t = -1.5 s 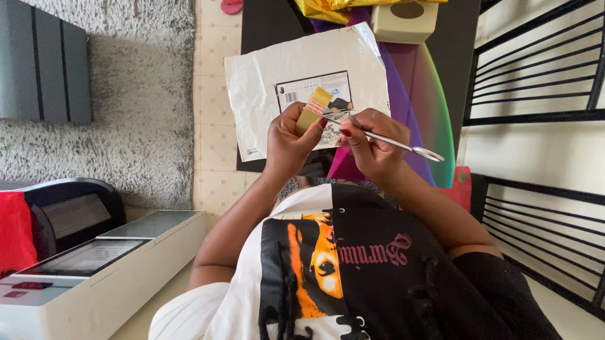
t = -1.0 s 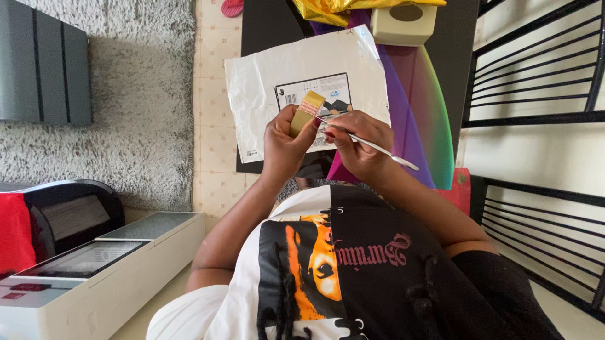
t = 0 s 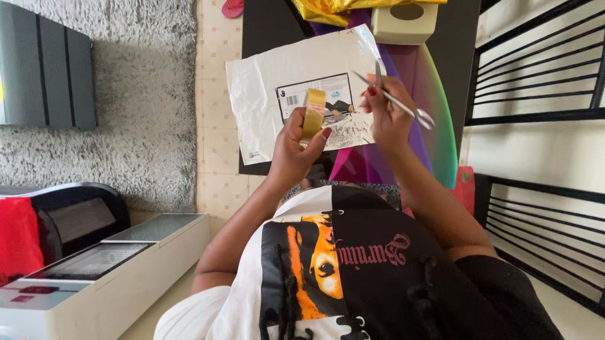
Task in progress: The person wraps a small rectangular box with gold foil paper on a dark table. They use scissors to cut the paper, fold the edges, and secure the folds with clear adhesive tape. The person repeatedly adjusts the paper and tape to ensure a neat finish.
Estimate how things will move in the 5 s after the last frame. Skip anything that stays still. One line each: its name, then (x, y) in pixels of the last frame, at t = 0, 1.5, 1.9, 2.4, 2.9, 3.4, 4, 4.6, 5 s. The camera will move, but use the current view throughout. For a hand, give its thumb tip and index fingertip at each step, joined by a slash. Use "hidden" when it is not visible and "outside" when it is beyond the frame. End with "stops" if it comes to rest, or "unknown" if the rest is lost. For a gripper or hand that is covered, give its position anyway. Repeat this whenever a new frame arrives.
roll of clear adhesive tape: (314, 113) (330, 102) (336, 103) (314, 102) (283, 116) (274, 118) (303, 115) (315, 119) (292, 111)
silver metal scissors: (392, 99) (432, 110) stops
left hand: (326, 132)/(319, 122) (350, 115)/(344, 104) (352, 115)/(344, 101) (326, 119)/(324, 102) (289, 130)/(284, 119) (263, 118)/(266, 129) (310, 129)/(298, 99) (294, 103)/(298, 97) (273, 111)/(275, 105)
right hand: (374, 94)/(372, 85) (347, 90)/(346, 90) (351, 83)/(351, 84) (334, 78)/(334, 78) (315, 80)/(317, 84) (338, 81)/(339, 85) (301, 97)/(304, 100) (311, 135)/(323, 88) (326, 130)/(335, 73)

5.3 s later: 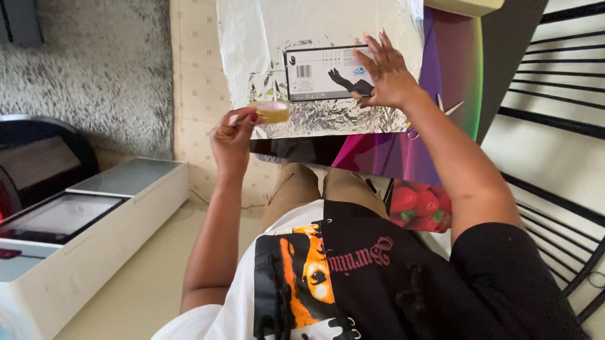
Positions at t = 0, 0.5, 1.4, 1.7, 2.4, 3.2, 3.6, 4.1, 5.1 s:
roll of clear adhesive tape: (271, 112) (252, 87) (332, 86) (333, 72) (325, 70) (320, 56) (317, 50) (323, 53) (394, 87)
box of nitrile gloves: (331, 73) (333, 54) (324, 56) (324, 56) (324, 56) (324, 56) (321, 50) (323, 51) (336, 54)
left hand: (252, 117)/(253, 110) (227, 105)/(225, 99) (299, 88)/(304, 84) (281, 56)/(283, 54) (304, 71)/(322, 73) (278, 49)/(277, 54) (276, 49)/(276, 53) (298, 74)/(290, 47) (294, 72)/(285, 47)
right hand: (354, 103)/(354, 47) (378, 53)/(359, 57) (338, 123)/(343, 102) (341, 115)/(348, 93) (340, 128)/(343, 108) (327, 89)/(326, 64) (317, 79)/(318, 55) (322, 78)/(323, 55) (382, 99)/(392, 102)

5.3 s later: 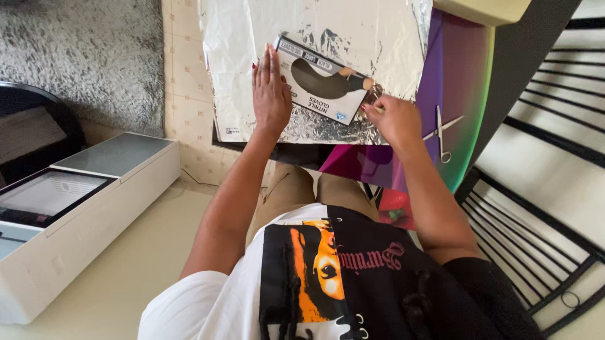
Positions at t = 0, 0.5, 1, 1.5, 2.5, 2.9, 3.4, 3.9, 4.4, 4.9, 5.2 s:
roll of clear adhesive tape: (376, 109) (367, 119) (357, 123) (353, 123) (393, 108) (393, 108) (393, 108) (392, 107) (403, 112) stops
silver metal scissors: (440, 131) (440, 131) (440, 131) (425, 131) (374, 147) (403, 134) (438, 126) (449, 62) (424, 76) (415, 81) (415, 81)
box of nitrile gloves: (320, 80) (318, 77) (358, 62) stops
gold and silver foil wrapping sheet: (316, 59) (313, 60) (356, 64) stops
left hand: (280, 77)/(270, 48) (289, 56)/(266, 31) (314, 121)/(313, 116) (351, 123)/(350, 125) (370, 149)/(383, 147) (406, 141)/(419, 133) (445, 136)/(455, 129) (382, 108)/(388, 112) (394, 107)/(400, 109) stops
right hand: (363, 108)/(376, 111) (361, 116)/(368, 119) (357, 129)/(359, 123) (415, 141)/(435, 131) (387, 167)/(373, 159) (430, 149)/(410, 144) (478, 134)/(454, 144) (488, 63)/(464, 54) (455, 69)/(440, 62) (447, 67)/(433, 63) (447, 70)/(433, 63)

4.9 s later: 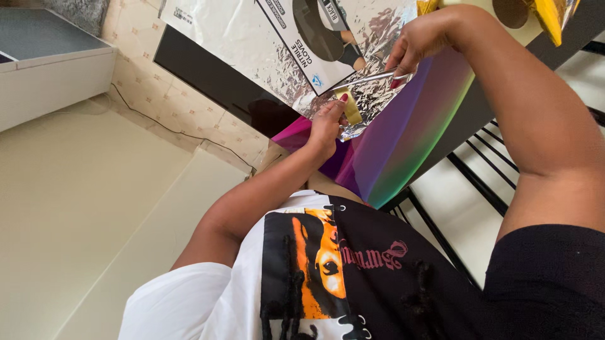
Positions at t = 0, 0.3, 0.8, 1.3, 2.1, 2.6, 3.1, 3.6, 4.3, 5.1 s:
roll of clear adhesive tape: (348, 107) (349, 107) (349, 108) (353, 116) hidden hidden outside outside outside (277, 111)
silver metal scissors: (369, 79) (369, 80) (373, 84) (439, 105) (432, 142) stops
box of nitrile gloves: (314, 36) (314, 36) (314, 36) (314, 36) (314, 36) (324, 25) (325, 36) (320, 42) (333, 11) (331, 24)
left hand: (343, 100)/(348, 103) (343, 101)/(347, 102) (343, 102)/(347, 104) (352, 115)/(352, 124) outside outside outside outside outside (261, 117)/(265, 111)
right hand: (401, 79)/(391, 70) (400, 81)/(391, 70) (406, 91)/(396, 78) (426, 126)/(444, 112) (339, 105)/(358, 85) (315, 80)/(341, 68) (331, 90)/(354, 76) (349, 76)/(365, 47) (366, 47)/(368, 37) (323, 82)/(364, 33)

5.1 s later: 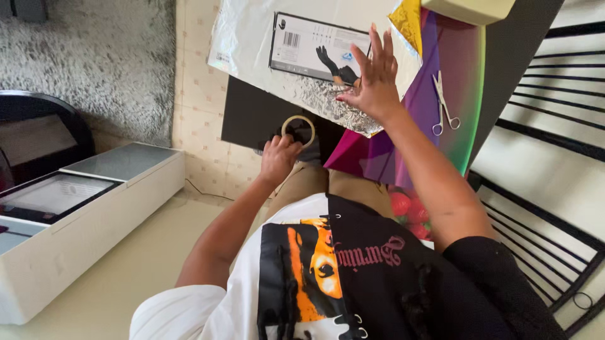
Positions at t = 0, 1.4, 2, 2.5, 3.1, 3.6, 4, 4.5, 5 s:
roll of clear adhesive tape: (299, 131) (283, 133) stops
box of nitrile gloves: (320, 49) (308, 49) (312, 54) (309, 33) (302, 17) (306, 44) (312, 57) (311, 53) (313, 59)
gold and silver foil wrapping sheet: (316, 45) (306, 45) (308, 49) (301, 35) (300, 20) (306, 38) (311, 49) (308, 43) (307, 44)
left hand: (299, 150)/(300, 144) (316, 117)/(290, 85) (315, 125)/(293, 89) (316, 101)/(300, 66) (209, 13)/(174, 10) (213, 73)/(203, 72) (216, 84)/(213, 90) (216, 62)/(210, 68) (214, 55)/(209, 68)
right hand: (339, 100)/(354, 45) (326, 85)/(336, 50) (328, 86)/(339, 52) (389, 44)/(395, 18) (400, 53)/(410, 34) (418, 53)/(418, 52) (412, 49)/(435, 39) (315, 99)/(306, 42) (319, 100)/(309, 53)

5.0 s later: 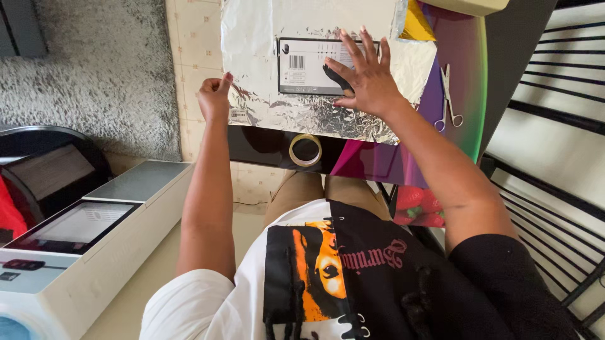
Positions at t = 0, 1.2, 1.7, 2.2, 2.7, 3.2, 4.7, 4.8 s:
gold and silver foil wrapping sheet: (324, 59) (346, 59) (346, 59) (347, 60) (349, 61) (347, 59) (328, 55) (329, 54)
left hand: (229, 74)/(225, 86) (296, 64)/(290, 66) (306, 74)/(302, 75) (317, 70)/(297, 33) (325, 101)/(313, 46) (324, 98)/(313, 46) (326, 94)/(318, 49) (326, 93)/(324, 53)
right hand: (338, 107)/(324, 62) (338, 103)/(325, 63) (335, 103)/(322, 62) (334, 105)/(321, 62) (352, 75)/(368, 36) (438, 21)/(438, 28) (344, 79)/(346, 61) (343, 80)/(345, 60)

